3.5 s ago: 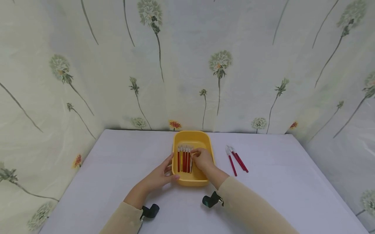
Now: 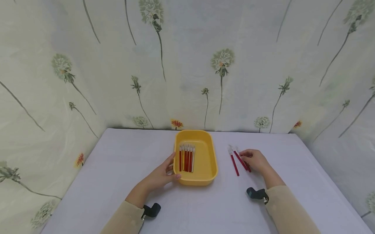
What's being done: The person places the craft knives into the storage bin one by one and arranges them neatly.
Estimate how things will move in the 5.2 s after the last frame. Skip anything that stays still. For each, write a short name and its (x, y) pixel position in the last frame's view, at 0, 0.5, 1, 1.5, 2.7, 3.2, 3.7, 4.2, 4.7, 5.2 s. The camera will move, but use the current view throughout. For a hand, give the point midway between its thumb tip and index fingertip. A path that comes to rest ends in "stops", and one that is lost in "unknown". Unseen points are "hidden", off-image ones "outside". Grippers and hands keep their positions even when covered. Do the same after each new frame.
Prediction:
red craft knife with clear cap: (243, 159) (245, 159) (246, 158) (248, 158) (235, 153) (221, 153) (207, 151) (196, 153) (196, 157) (197, 158)
right hand: (246, 155) (248, 155) (250, 154) (251, 153) (239, 146) (226, 146) (213, 146) (202, 149) (202, 153) (203, 152)

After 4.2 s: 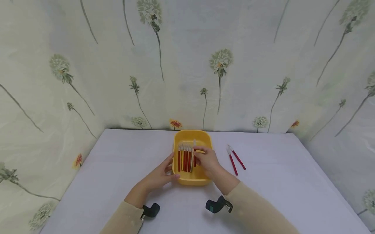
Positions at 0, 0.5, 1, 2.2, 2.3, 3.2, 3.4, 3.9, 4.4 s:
red craft knife with clear cap: (195, 153) (195, 157) (196, 158) (197, 160) (198, 160) (203, 161) stops
right hand: (200, 149) (201, 153) (202, 152) (202, 147) (202, 146) (224, 140) (229, 142) (236, 147) (239, 152)

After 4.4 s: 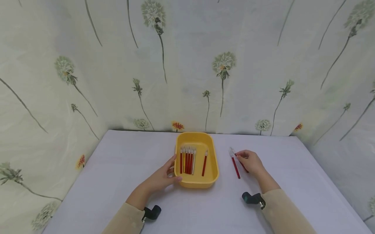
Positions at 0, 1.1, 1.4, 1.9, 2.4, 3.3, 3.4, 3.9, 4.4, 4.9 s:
red craft knife with clear cap: (239, 160) (241, 160) (242, 161) (245, 162) (242, 160) (229, 158) (227, 158) (213, 157) (203, 155) (196, 159)
right hand: (242, 155) (245, 157) (245, 158) (248, 158) (245, 155) (233, 151) (231, 151) (219, 151) (208, 150) (202, 154)

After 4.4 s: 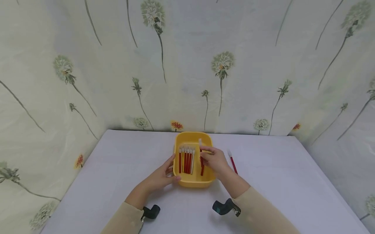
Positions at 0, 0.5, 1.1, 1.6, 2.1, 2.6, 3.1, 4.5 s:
red craft knife with clear cap: (201, 153) (195, 158) (195, 158) (196, 158) (196, 158) (197, 162) (201, 163) (201, 161)
right hand: (207, 149) (201, 153) (201, 154) (202, 153) (202, 153) (202, 153) (202, 151) (227, 150)

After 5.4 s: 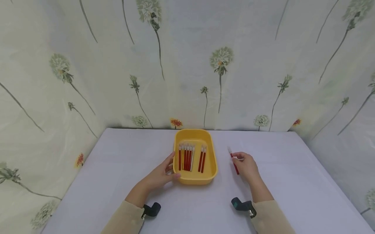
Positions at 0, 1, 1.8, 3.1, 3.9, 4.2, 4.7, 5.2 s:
red craft knife with clear cap: (233, 161) (236, 160) (236, 159) (219, 153) (198, 152) (196, 154) stops
right hand: (238, 155) (239, 158) (240, 157) (223, 147) (203, 149) (201, 150) stops

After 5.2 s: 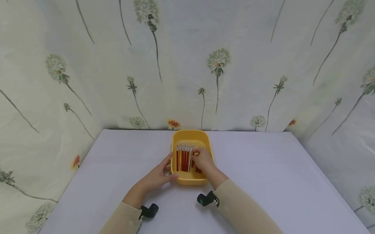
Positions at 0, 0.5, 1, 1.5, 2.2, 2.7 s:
right hand: (199, 152) (199, 152) (199, 152) (199, 150) (209, 145) (226, 142)

